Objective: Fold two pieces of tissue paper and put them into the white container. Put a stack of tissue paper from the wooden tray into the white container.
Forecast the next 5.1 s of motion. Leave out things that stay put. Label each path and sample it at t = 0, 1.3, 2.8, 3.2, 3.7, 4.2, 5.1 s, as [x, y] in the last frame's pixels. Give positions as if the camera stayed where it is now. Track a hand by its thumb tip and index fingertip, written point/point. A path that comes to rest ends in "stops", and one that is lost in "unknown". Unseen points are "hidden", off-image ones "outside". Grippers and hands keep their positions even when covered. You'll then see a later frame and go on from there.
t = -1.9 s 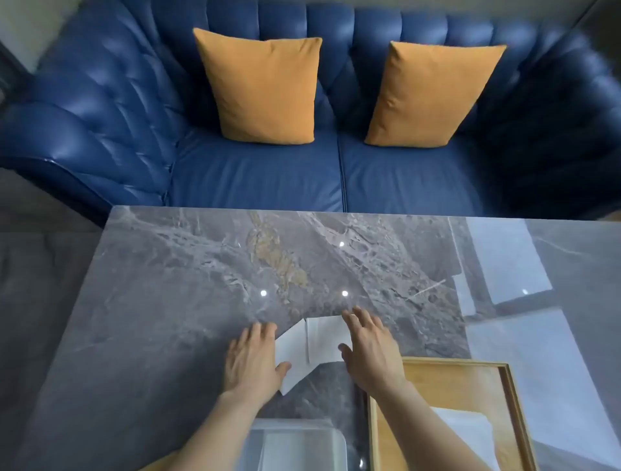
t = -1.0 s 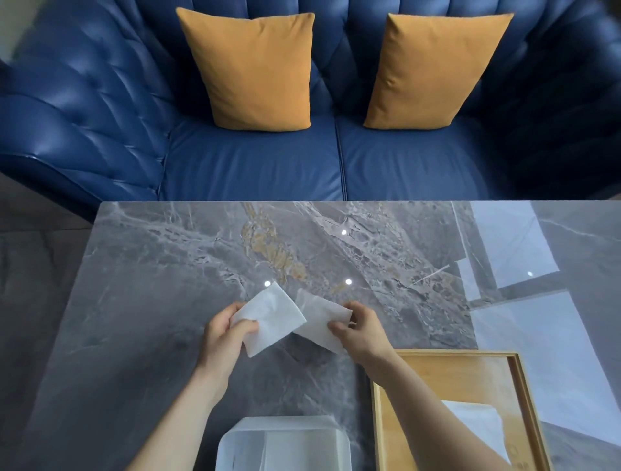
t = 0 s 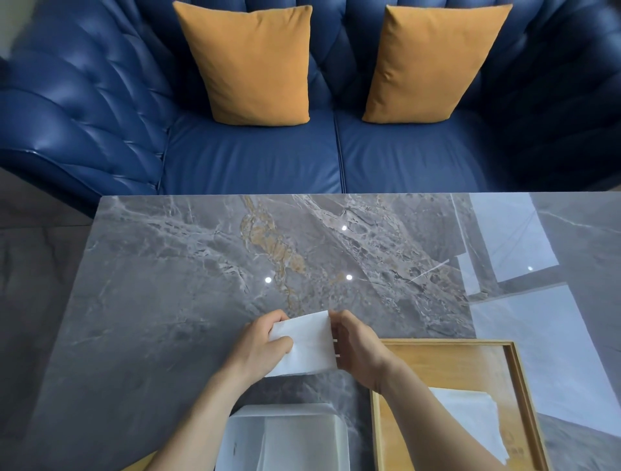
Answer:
white tissue sheet: [301, 345] [307, 430] [299, 462] [300, 463] [301, 468] stops
left hand: [283, 345]/[282, 339] [276, 431]/[261, 417] outside/[282, 437] outside/[283, 426] outside/[287, 437] [443, 457]/[425, 431] [481, 440]/[449, 421]
right hand: [328, 312]/[306, 326] [336, 410]/[339, 420] outside/[328, 447] outside/[326, 434] outside/[353, 456] [509, 443]/[511, 426] [503, 429]/[508, 424]

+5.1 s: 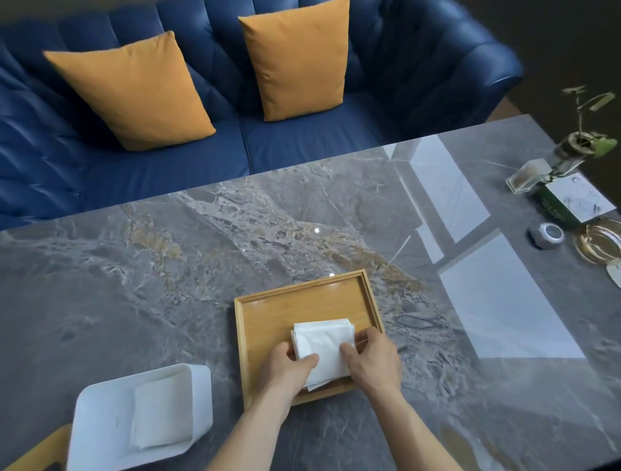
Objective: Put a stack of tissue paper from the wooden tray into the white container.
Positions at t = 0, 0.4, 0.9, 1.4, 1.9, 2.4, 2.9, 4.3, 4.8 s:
stack of white tissues: [324, 352] [325, 351] [244, 348] [154, 390] [138, 413] [151, 418] [151, 417] [161, 417] [163, 417]
left hand: [320, 355]/[305, 349] [320, 354]/[310, 339] [227, 361]/[223, 333] [118, 400]/[119, 393] [111, 407]/[93, 406] [124, 409]/[108, 414] [130, 416]/[112, 409] [141, 461]/[139, 410] [141, 466]/[137, 417]
right hand: [346, 342]/[356, 339] [339, 331]/[355, 321] [261, 330]/[265, 332] [162, 375]/[185, 375] [154, 395]/[170, 387] [172, 398]/[182, 395] [175, 407]/[179, 393] [185, 421]/[182, 388] [182, 423]/[181, 390]

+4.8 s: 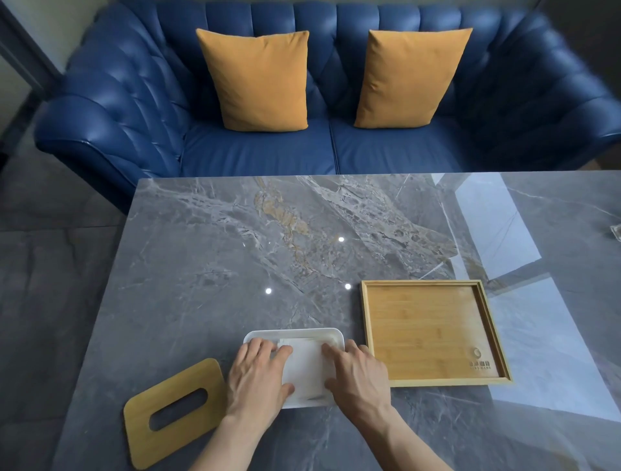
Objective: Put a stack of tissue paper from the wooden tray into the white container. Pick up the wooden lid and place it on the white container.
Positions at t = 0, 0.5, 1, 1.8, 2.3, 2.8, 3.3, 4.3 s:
slotted wooden lid: [179, 410] [179, 410] [179, 410] [180, 408] [179, 407] [202, 353] [295, 359] [294, 365]
left hand: [293, 406]/[287, 364] [290, 394]/[283, 359] [211, 369]/[193, 342] [147, 422]/[127, 422] [143, 434]/[126, 419] [162, 377]/[141, 358] [251, 367]/[242, 352] [250, 374]/[248, 356]
right hand: [331, 377]/[328, 349] [328, 370]/[330, 344] [260, 358]/[268, 327] [185, 407]/[206, 376] [190, 399]/[205, 380] [234, 342]/[233, 333] [338, 355]/[337, 340] [337, 366]/[337, 345]

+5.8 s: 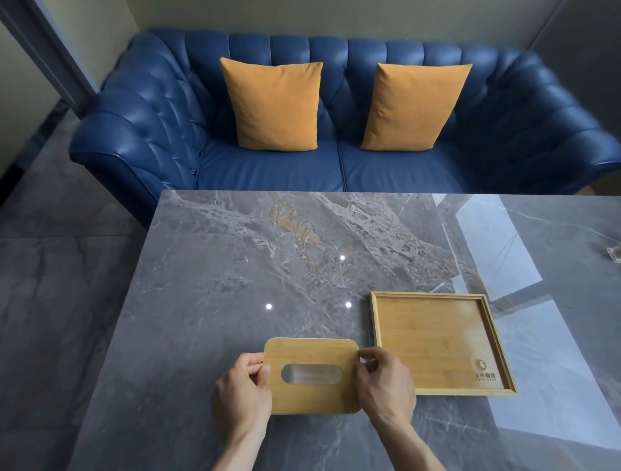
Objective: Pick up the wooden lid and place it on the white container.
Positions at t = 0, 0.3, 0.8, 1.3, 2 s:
left hand: [265, 366]/[267, 360] [265, 366]/[267, 362] [266, 367]/[267, 364] [275, 362]/[271, 342] [288, 356]/[283, 327]
right hand: [361, 356]/[359, 350] [359, 356]/[358, 351] [361, 357]/[358, 353] [349, 367]/[349, 348] [332, 352]/[335, 330]

